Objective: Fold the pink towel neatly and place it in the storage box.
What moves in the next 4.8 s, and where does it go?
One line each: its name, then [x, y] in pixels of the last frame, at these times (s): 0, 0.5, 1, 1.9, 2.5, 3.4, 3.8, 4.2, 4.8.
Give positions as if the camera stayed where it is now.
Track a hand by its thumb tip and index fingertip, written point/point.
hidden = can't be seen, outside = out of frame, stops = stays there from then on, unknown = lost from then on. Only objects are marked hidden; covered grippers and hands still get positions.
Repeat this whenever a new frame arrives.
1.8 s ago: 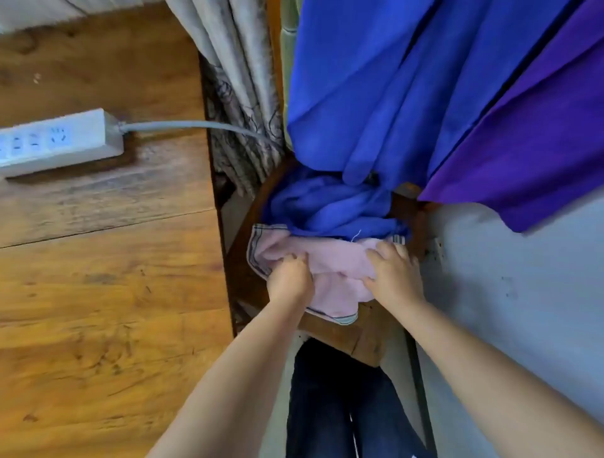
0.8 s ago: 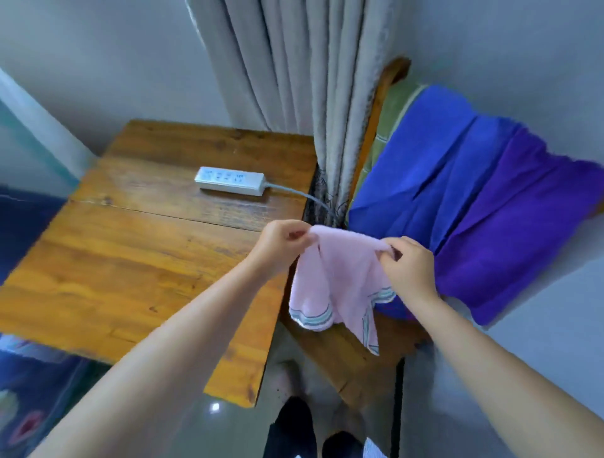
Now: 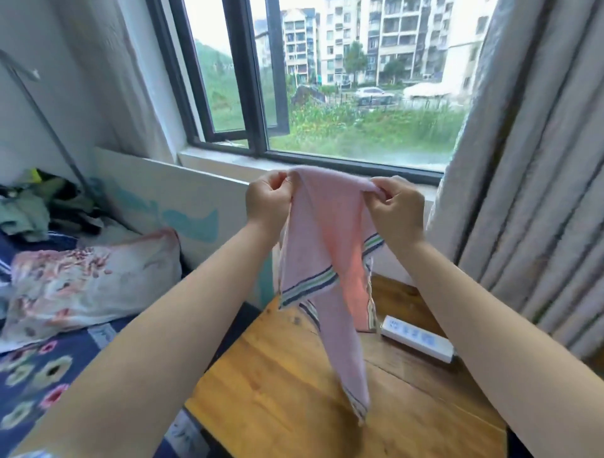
pink towel with striped edges: [332, 260] [297, 376] [296, 400] [290, 422] [270, 416] [262, 357] [291, 236] [283, 370] [281, 416]
left hand: [293, 173]/[301, 183] [288, 403]/[286, 412] [266, 384]/[259, 372] [284, 366]/[284, 361] [227, 414]/[229, 413] [266, 271]/[262, 277] [248, 211]/[248, 214] [228, 359]/[221, 368] [221, 410]/[222, 401]
right hand: [371, 191]/[362, 195] [356, 418]/[345, 420] [327, 402]/[339, 374] [345, 412]/[364, 404] [303, 436]/[297, 448] [333, 297]/[328, 298] [345, 230]/[338, 236] [340, 424]/[331, 436] outside

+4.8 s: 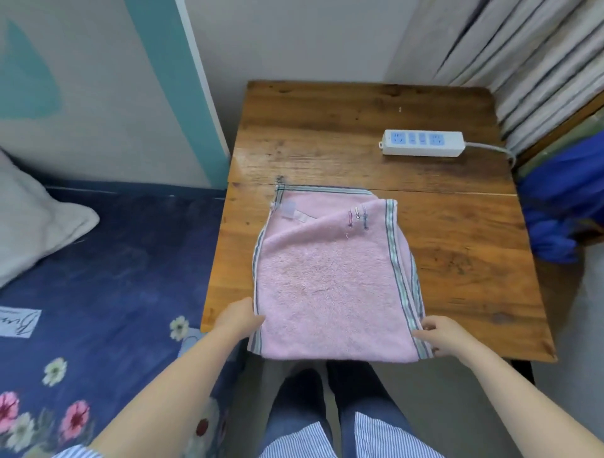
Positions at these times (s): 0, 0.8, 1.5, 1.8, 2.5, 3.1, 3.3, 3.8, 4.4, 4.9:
pink towel with striped edges: [332, 281] [335, 276] [337, 260] [333, 257] [315, 267] [314, 231] [318, 109] [330, 63] [320, 69] [310, 161]
left hand: [262, 312]/[250, 303] [276, 203]/[276, 194] [294, 189]/[292, 194] [273, 200]/[273, 199] [238, 204]/[236, 207] [239, 150]/[236, 156] [207, 23]/[213, 27] outside outside [221, 188]/[232, 192]
right hand: [413, 334]/[423, 341] [384, 203]/[381, 192] [387, 210]/[381, 211] [356, 205]/[354, 201] [365, 203]/[367, 205] [393, 150]/[387, 139] [452, 33]/[446, 34] outside outside [389, 211]/[384, 212]

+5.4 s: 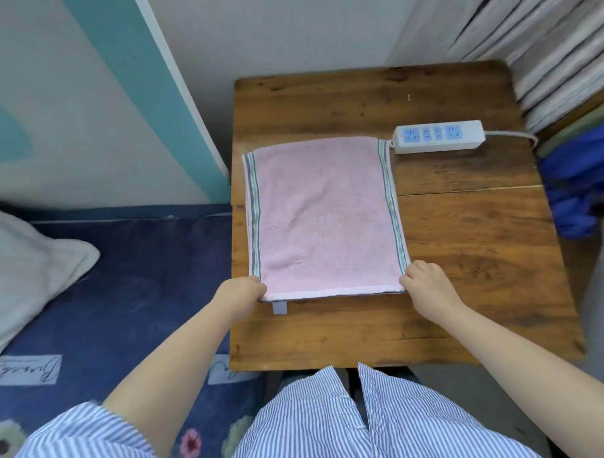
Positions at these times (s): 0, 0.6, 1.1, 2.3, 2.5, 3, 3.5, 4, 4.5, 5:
pink towel with striped edges: [325, 220] [322, 235] [322, 235] [325, 235] [325, 234] [326, 256] [327, 271] [327, 279] stops
left hand: [243, 294]/[255, 294] [280, 242]/[286, 235] [295, 211]/[291, 193] [270, 170]/[268, 162] [263, 172]/[263, 165] [245, 239]/[252, 237] [246, 298]/[252, 302] [244, 342]/[257, 329] [251, 335]/[265, 324] [300, 276]/[295, 253]
right hand: [436, 311]/[419, 300] [361, 290]/[358, 271] [332, 206]/[334, 186] [379, 162]/[372, 148] [385, 154]/[381, 159] [413, 234]/[404, 235] [418, 298]/[411, 299] [420, 313]/[408, 317] [424, 321]/[414, 325] [345, 283]/[338, 260]

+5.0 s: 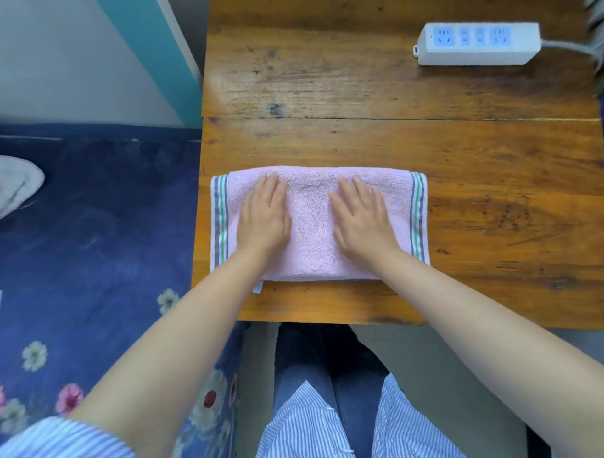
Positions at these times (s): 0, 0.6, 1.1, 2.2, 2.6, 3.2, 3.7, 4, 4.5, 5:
pink towel with striped edges: [316, 224] [316, 224] [316, 224] [333, 208] [300, 205] [282, 212] [278, 211] stops
left hand: [282, 206]/[279, 179] [232, 197]/[222, 171] [317, 247]/[304, 222] [343, 225]/[329, 185] [265, 198]/[268, 192] [198, 236]/[212, 232] [277, 238]/[266, 205] [270, 241]/[256, 205] [269, 253]/[262, 228] [262, 295]/[257, 246]
right hand: [338, 219]/[332, 192] [378, 193]/[387, 164] [343, 247]/[347, 210] [423, 209]/[423, 208] [327, 199]/[323, 194] [238, 221]/[243, 229] [287, 188]/[278, 161] [319, 159]/[320, 132] [332, 259]/[308, 254] [318, 237]/[294, 226]

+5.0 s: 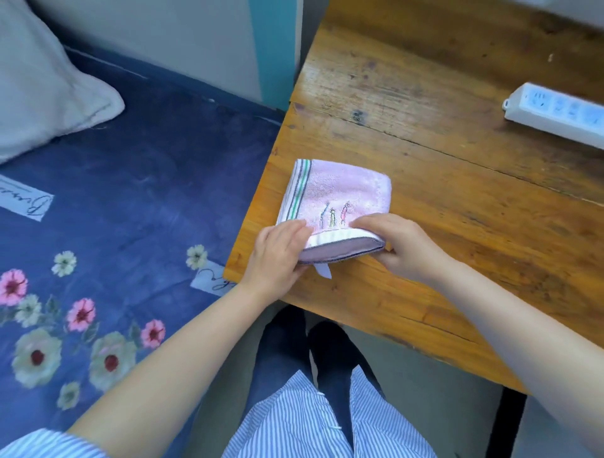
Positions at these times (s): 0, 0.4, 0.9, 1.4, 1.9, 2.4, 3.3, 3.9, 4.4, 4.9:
pink towel with striped edges: [335, 210] [280, 265] outside hidden hidden outside outside outside outside outside
left hand: [295, 281]/[307, 236] [222, 280]/[225, 250] outside unknown
right hand: [370, 247]/[351, 229] [332, 232]/[299, 219] outside unknown

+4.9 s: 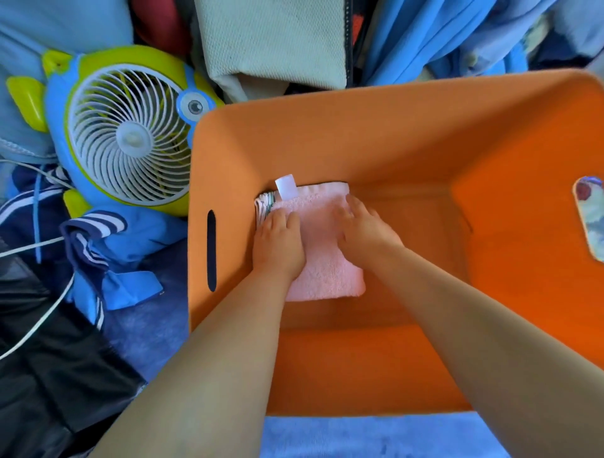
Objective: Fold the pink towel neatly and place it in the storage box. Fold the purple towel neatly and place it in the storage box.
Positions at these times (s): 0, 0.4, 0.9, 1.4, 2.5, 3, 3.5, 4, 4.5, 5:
right hand: [345, 226]/[335, 198] [425, 233]/[404, 182] unknown

